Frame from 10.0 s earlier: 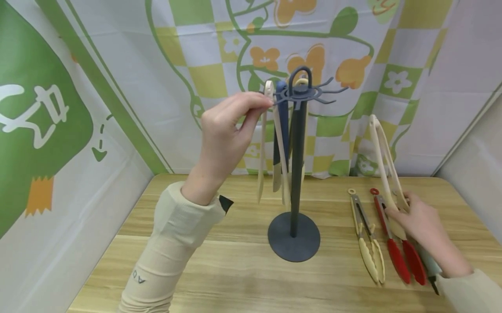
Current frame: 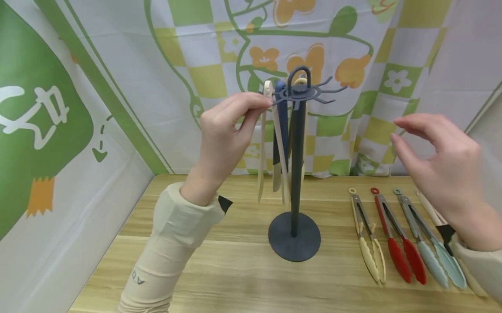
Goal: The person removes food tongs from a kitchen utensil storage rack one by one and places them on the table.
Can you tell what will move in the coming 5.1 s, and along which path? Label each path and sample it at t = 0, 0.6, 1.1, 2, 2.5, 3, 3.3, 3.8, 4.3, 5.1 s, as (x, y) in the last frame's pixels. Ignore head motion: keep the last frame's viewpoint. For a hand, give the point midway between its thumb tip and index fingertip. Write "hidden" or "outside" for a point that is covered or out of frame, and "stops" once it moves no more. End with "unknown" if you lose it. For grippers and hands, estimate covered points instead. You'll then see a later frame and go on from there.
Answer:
left hand: (262, 105) (262, 105) (262, 105) (262, 105) (262, 106) (256, 122) (260, 138) (266, 154) (265, 164) (266, 171)
right hand: (384, 128) (371, 110) (352, 95) (327, 92) (330, 93) stops

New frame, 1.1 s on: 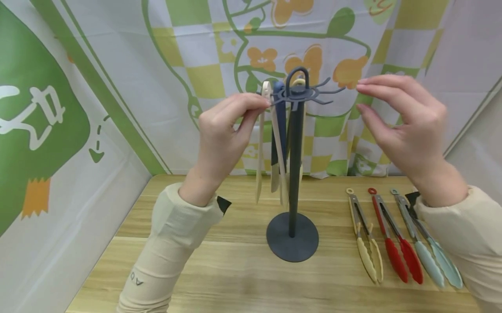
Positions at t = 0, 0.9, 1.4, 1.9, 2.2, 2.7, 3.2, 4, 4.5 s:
left hand: (260, 105) (260, 106) (260, 107) (254, 123) (258, 138) (264, 155) (264, 165) (264, 172) (260, 173)
right hand: (350, 96) (325, 92) (328, 94) stops

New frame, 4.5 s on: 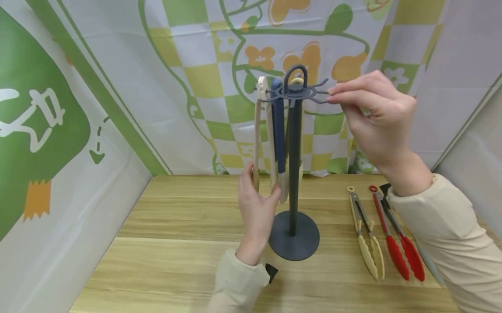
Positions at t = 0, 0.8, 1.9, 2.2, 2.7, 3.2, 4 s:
cream plastic tongs: (265, 139) (257, 136) (250, 151) (250, 160) (246, 172) (243, 183) (237, 199)
left hand: (259, 172) (256, 169) (249, 178) (247, 182) (242, 192) (238, 201) (231, 213)

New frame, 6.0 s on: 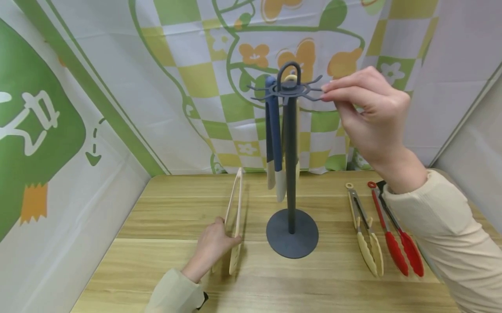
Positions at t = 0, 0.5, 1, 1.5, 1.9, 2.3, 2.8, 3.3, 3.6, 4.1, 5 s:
cream plastic tongs: (234, 221) (234, 224) (234, 227) (235, 227) (236, 227) (238, 227) (238, 229) stops
left hand: (227, 230) (228, 234) (228, 237) (230, 238) (230, 238) (232, 238) (233, 235) (230, 213) (232, 190) (237, 170) (238, 171)

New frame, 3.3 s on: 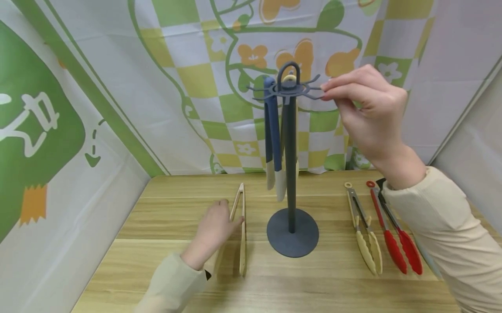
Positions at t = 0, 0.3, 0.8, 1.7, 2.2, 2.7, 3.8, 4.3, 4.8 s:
left hand: (230, 213) (232, 190) (236, 170) (237, 170) (244, 160) (253, 156) (267, 151) (269, 154) (268, 160)
right hand: (320, 91) (320, 90) (315, 86) (311, 90) (307, 90) (301, 95) (275, 104) (281, 105) (288, 104)

